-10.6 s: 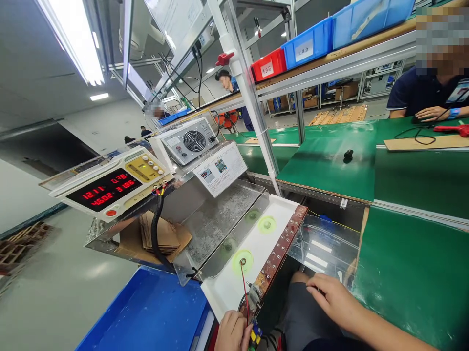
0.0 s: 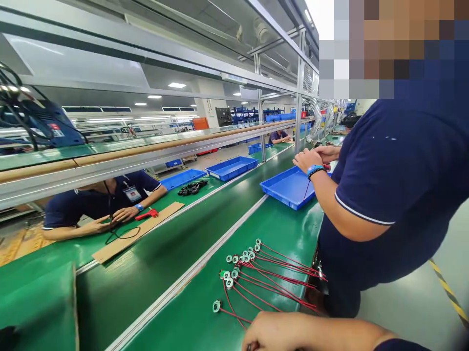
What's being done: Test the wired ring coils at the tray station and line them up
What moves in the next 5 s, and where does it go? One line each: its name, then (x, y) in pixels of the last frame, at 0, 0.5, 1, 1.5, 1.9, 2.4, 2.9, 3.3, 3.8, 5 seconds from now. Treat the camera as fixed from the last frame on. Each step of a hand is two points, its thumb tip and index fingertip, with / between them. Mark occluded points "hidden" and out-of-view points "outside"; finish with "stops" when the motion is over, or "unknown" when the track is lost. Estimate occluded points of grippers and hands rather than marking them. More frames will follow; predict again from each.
right hand: outside (263, 321)/(262, 329) outside unknown

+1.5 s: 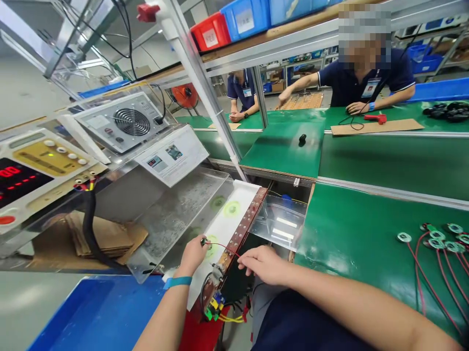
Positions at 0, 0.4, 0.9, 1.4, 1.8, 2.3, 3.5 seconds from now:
left hand: (208, 241)/(209, 241) (209, 249)/(209, 246) (217, 267)/(219, 277) (211, 288)/(210, 291) (208, 295)/(207, 297) (207, 296)/(207, 299) (210, 296)/(211, 301)
right hand: (244, 265)/(236, 267) (234, 272)/(226, 272) (221, 279)/(218, 268) (216, 288)/(207, 280) (234, 275)/(230, 272) (263, 257)/(262, 256) (272, 257)/(270, 257)

